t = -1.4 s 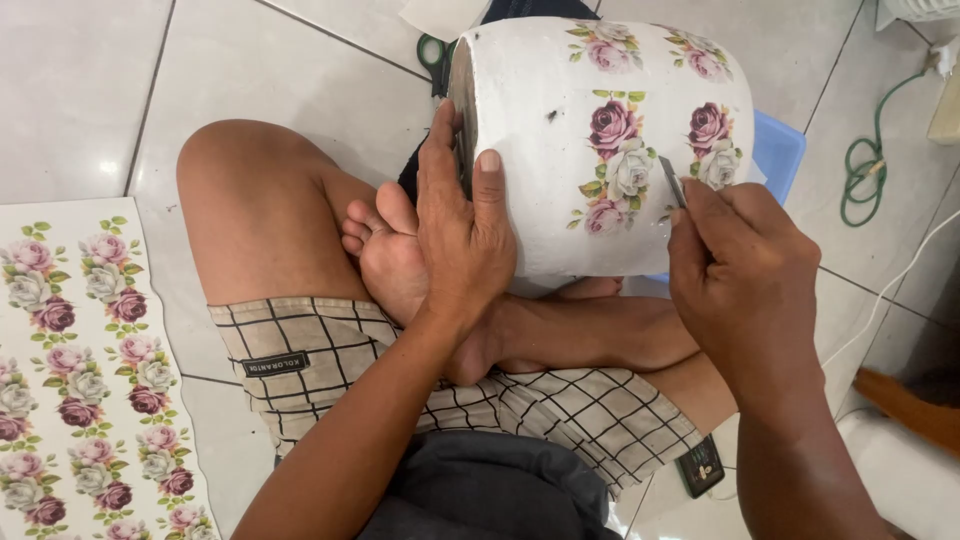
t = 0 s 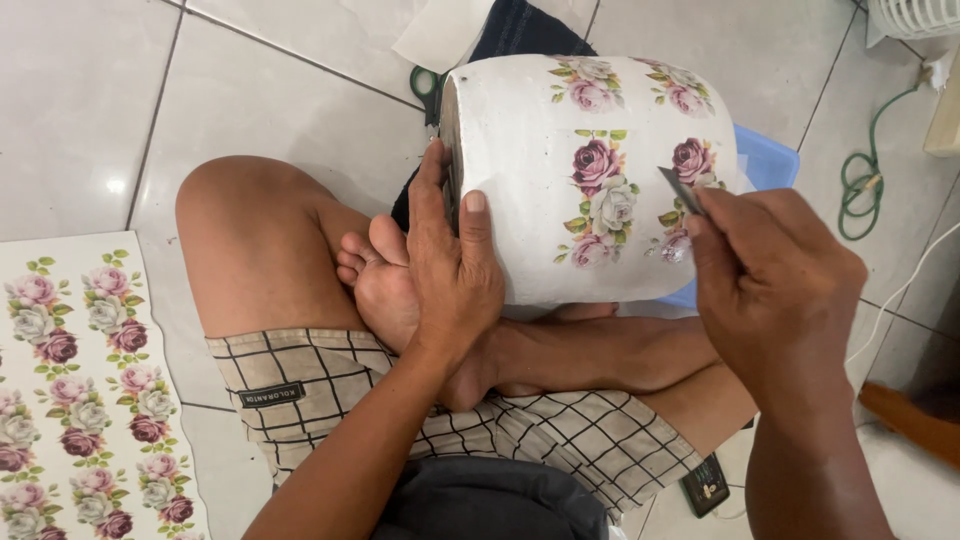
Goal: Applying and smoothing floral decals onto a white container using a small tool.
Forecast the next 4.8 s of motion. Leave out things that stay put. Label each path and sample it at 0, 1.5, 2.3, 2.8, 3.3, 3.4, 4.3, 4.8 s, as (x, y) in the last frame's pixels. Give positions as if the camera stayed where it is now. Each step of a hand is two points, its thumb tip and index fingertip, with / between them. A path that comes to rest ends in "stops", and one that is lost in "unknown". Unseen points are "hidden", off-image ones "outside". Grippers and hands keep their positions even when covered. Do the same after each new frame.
small metal craft knife: (686, 195) (671, 244) (669, 225) (669, 218) (665, 219) (671, 215) (671, 210) (675, 207)
right hand: (703, 209)/(700, 190) (695, 248)/(686, 236) (696, 236)/(689, 226) (694, 230)/(687, 219) (689, 230)/(682, 219) (693, 227)/(690, 214) (694, 222)/(687, 207) (697, 219)/(690, 205)

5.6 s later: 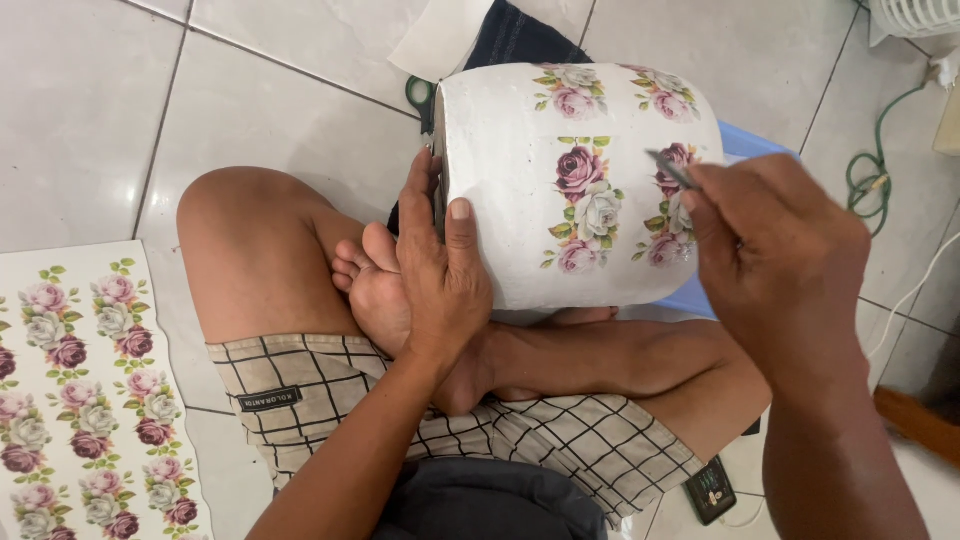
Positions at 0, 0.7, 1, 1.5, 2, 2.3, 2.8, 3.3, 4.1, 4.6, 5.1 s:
white container with rose decals: (579, 186) (575, 184) (575, 181) (575, 182) (574, 180) (575, 179) (574, 179) (573, 178) (574, 179) (574, 181) (590, 203)
small metal craft knife: (677, 174) (651, 208) (632, 210) (634, 205) (634, 205) (632, 205) (633, 207) (637, 211) (636, 216) (635, 221) (799, 310)
left hand: (455, 204)/(420, 156) (457, 205)/(422, 157) (457, 203)/(420, 156) (455, 204)/(422, 155) (456, 203)/(420, 156) (455, 204)/(421, 156) (455, 204)/(422, 155) (454, 204)/(420, 156) (456, 204)/(421, 156) (457, 203)/(423, 155) (469, 174)/(455, 112)
right hand: (693, 185)/(689, 176) (663, 225)/(659, 211) (646, 227)/(643, 216) (651, 223)/(644, 220) (650, 223)/(645, 216) (647, 223)/(642, 215) (651, 222)/(642, 223) (653, 227)/(647, 229) (652, 231)/(648, 240) (648, 233)/(641, 246) (795, 324)/(794, 314)

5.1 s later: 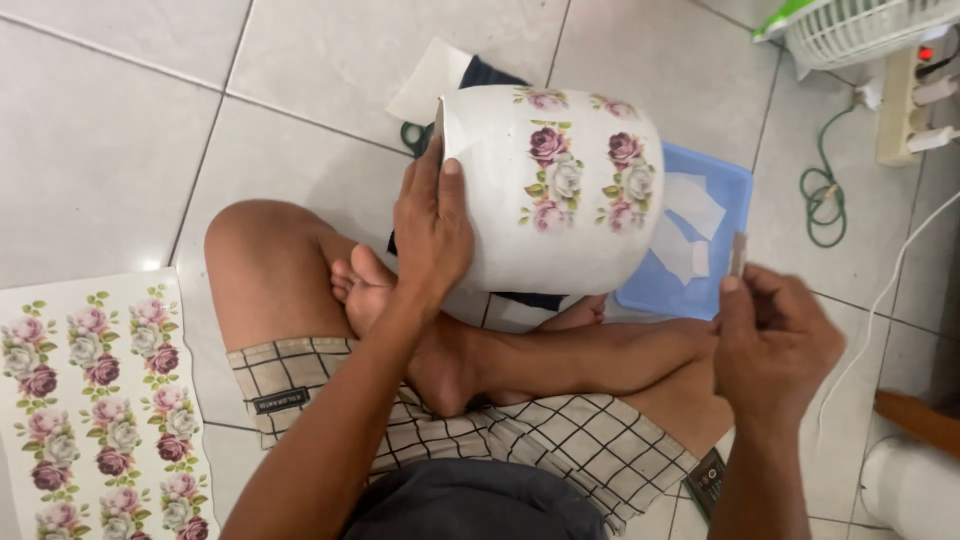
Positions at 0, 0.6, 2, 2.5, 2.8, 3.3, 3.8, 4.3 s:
white container with rose decals: (550, 189) (524, 200) (566, 140) (543, 133) (540, 131) stops
small metal craft knife: (737, 264) (708, 284) (640, 296) (620, 184) (610, 188) (603, 187) stops
left hand: (447, 164)/(437, 127) (483, 64)/(466, 121) (479, 127)/(456, 54) (479, 144)/(418, 97) stops
right hand: (735, 276)/(733, 269) (718, 280)/(710, 277) (635, 314)/(642, 301) (630, 192)/(635, 180) (627, 193)/(633, 183) (622, 191)/(623, 180) stops

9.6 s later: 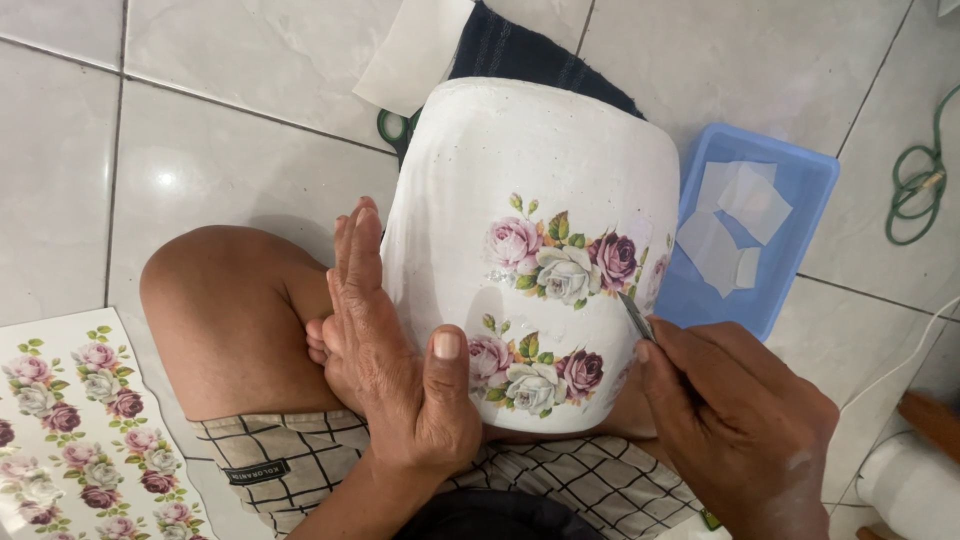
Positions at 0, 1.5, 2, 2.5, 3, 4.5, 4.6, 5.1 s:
white container with rose decals: (534, 255) (555, 250) (561, 241) (562, 238) (558, 239) (551, 244) stops
small metal craft knife: (641, 322) (679, 280) (671, 281) (666, 280) (664, 279) (657, 320) (655, 320) (647, 317)
left hand: (445, 333)/(359, 221) (463, 320)/(380, 213) (467, 320)/(384, 210) (467, 317)/(385, 211) (467, 318)/(382, 211) (462, 320)/(378, 215) stops
right hand: (655, 340)/(657, 330) (751, 243)/(686, 262) (746, 246)/(685, 262) (738, 243)/(681, 262) (728, 245)/(678, 257) (671, 331)/(675, 317) (672, 330)/(673, 318) (668, 331)/(665, 321)

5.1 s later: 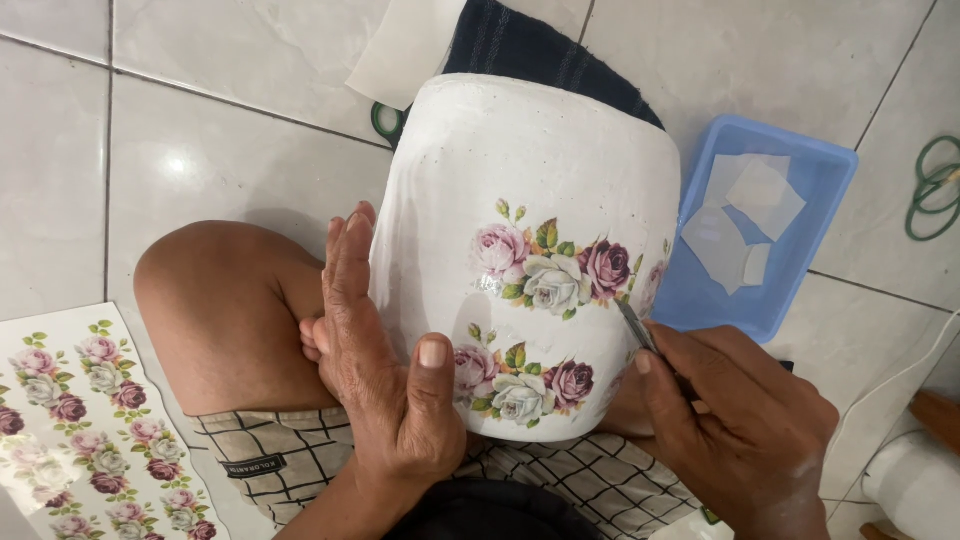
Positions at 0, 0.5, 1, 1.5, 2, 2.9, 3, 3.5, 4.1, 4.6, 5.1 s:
small metal craft knife: (638, 327) (636, 328) (640, 330) (647, 328) (652, 321) (658, 308) (662, 307) (656, 311) (650, 320) (658, 313) (667, 312)
right hand: (659, 342)/(655, 332) (652, 343)/(651, 332) (651, 345)/(656, 328) (659, 345)/(664, 324) (670, 335)/(671, 316) (685, 302)/(678, 301) (688, 300)/(683, 296) (696, 306)/(684, 304) (687, 315)/(676, 316) (687, 311)/(685, 309) (691, 317)/(694, 309)

